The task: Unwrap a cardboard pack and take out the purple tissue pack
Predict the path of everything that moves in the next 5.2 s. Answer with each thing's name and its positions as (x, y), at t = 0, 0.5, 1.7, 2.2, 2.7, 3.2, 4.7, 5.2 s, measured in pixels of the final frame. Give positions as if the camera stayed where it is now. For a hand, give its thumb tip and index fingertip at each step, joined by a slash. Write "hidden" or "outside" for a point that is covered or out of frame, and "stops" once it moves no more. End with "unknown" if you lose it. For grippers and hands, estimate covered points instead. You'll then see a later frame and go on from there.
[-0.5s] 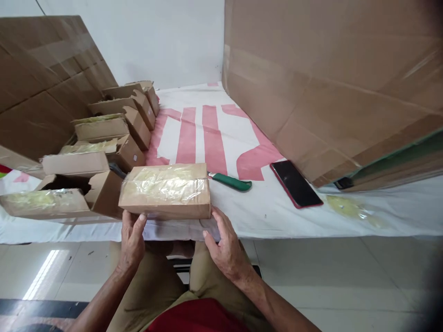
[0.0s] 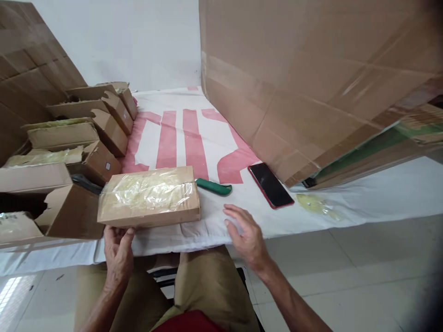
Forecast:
taped cardboard box: (150, 196) (151, 197) (152, 196) (152, 198) (151, 199) (159, 199) (184, 191) (178, 192)
green utility knife: (213, 187) (217, 187) (250, 220) (250, 220) (250, 220) (250, 220) (250, 220) (242, 205)
small white label: hidden hidden (203, 196) (202, 192) (220, 193) (234, 165) stops
left hand: (131, 226)/(124, 219) (133, 225)/(120, 215) (134, 226)/(124, 219) (134, 226)/(126, 222) (135, 227)/(127, 221) (138, 227)/(129, 219) (116, 206)/(122, 191) (122, 197)/(117, 177)
right hand: (228, 219)/(220, 211) (227, 194)/(225, 189) (205, 199)/(198, 194) (206, 195)/(200, 195) (225, 194)/(221, 199) (237, 167)/(235, 172) (202, 212)/(206, 203) (242, 210)/(241, 200)

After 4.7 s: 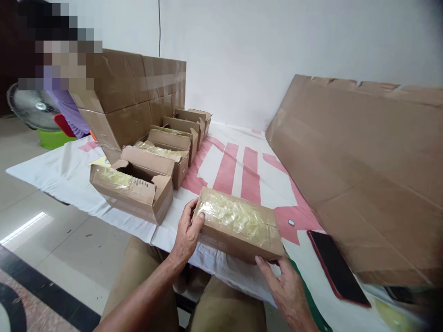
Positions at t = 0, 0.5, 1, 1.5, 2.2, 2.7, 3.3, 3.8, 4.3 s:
taped cardboard box: (239, 225) (240, 225) (242, 225) (241, 226) (238, 227) (238, 230) (238, 229) (228, 222) (215, 220)
green utility knife: (313, 304) (296, 274) (305, 240) (309, 228) (266, 208) (266, 208) (266, 208) (266, 208) (282, 218)
open cardboard box with handwriting: (134, 187) (134, 187) (134, 187) (134, 187) (155, 168) (166, 157) (169, 153) (165, 154) (165, 154)
left hand: (202, 213)/(201, 201) (203, 207)/(198, 188) (203, 209)/(205, 191) (161, 234)/(151, 218) unknown
right hand: (261, 258)/(262, 250) (297, 280)/(294, 267) (299, 246)/(293, 234) (306, 223)/(298, 222) (265, 234)/(261, 232) (265, 236)/(262, 232) (264, 236)/(263, 238) (259, 228)/(254, 226) (269, 214)/(264, 210)

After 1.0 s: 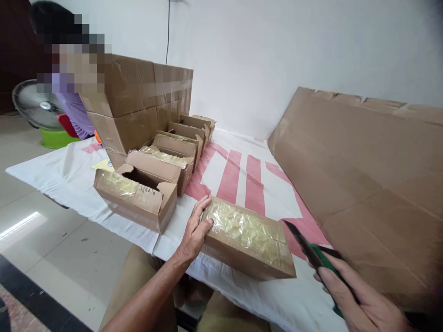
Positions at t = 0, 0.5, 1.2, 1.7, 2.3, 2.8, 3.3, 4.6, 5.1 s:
taped cardboard box: (248, 238) (247, 239) (242, 239) (243, 242) (243, 241) (235, 235) (221, 232) (215, 233) (222, 236)
green utility knife: (316, 258) (318, 245) (271, 220) (271, 220) (271, 220) (271, 220) (290, 233) (231, 220) (258, 232)
open cardboard box with handwriting: (137, 192) (137, 192) (158, 173) (170, 162) (174, 159) (170, 160) stops
left hand: (209, 220)/(210, 200) (165, 246)/(155, 227) unknown
right hand: (311, 266)/(302, 251) (316, 240)/(306, 238) (271, 248)/(266, 245) (272, 251)/(267, 246) (270, 250)/(268, 252) (267, 242)/(260, 239) (279, 230)/(272, 224) (240, 224)/(241, 228) (266, 234)/(266, 239)

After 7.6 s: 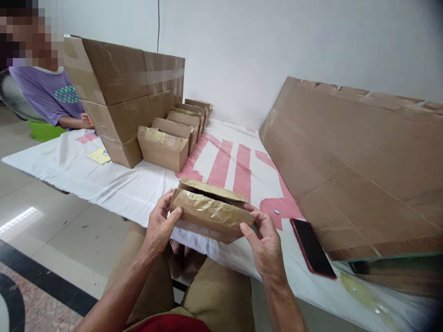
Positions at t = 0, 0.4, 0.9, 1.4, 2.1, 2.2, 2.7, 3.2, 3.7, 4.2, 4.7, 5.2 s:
taped cardboard box: (211, 210) (208, 214) (206, 215) (214, 212) (213, 211) (215, 212) (211, 213) (210, 211) (212, 211) (216, 214) (239, 211) (239, 211)
purple tissue pack: hidden (210, 208) (210, 208) (210, 208) (210, 208) (210, 208) (210, 208) (206, 208) (204, 205) (229, 185) (193, 195) (183, 197)
left hand: (181, 206)/(177, 192) (181, 211)/(175, 211) (172, 207)/(177, 202) (176, 214)/(190, 208) (175, 215)/(191, 210) (176, 215)/(190, 209) (176, 215)/(186, 208) (176, 215)/(186, 208) (176, 215)/(185, 208) (178, 209)/(182, 196) (176, 207)/(161, 170) (163, 216)/(149, 177)
right hand: (243, 221)/(248, 217) (247, 244)/(239, 241) (236, 235)/(235, 234) (228, 208)/(227, 192) (243, 201)/(246, 205) (254, 206)/(255, 210) (226, 217)/(223, 210) (223, 220)/(216, 211) (221, 210)/(220, 215) (255, 181)/(243, 181) (226, 225)/(236, 168) (204, 221)/(226, 165)

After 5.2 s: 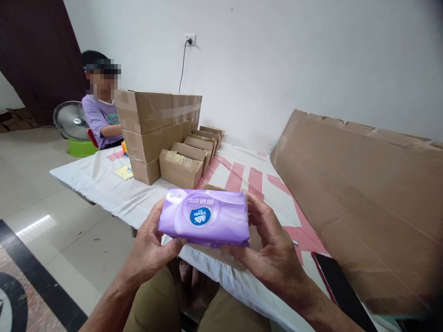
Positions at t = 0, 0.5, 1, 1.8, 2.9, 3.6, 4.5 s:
taped cardboard box: (253, 231) (253, 231) (217, 219) (233, 220) (158, 187) stops
purple tissue pack: (205, 217) (159, 190) (174, 182) (181, 182) hidden hidden hidden
left hand: (185, 233)/(173, 197) (155, 193)/(152, 185) (168, 192)/(161, 182) (196, 239)/(192, 203) (140, 199)/(131, 186) (146, 202)/(137, 192) (165, 213)/(150, 200)
right hand: (223, 241)/(241, 192) (227, 244)/(221, 226) (229, 260)/(221, 233) (266, 244)/(265, 239) (177, 214)/(185, 195) (179, 226)/(180, 210) (179, 229)/(177, 213)

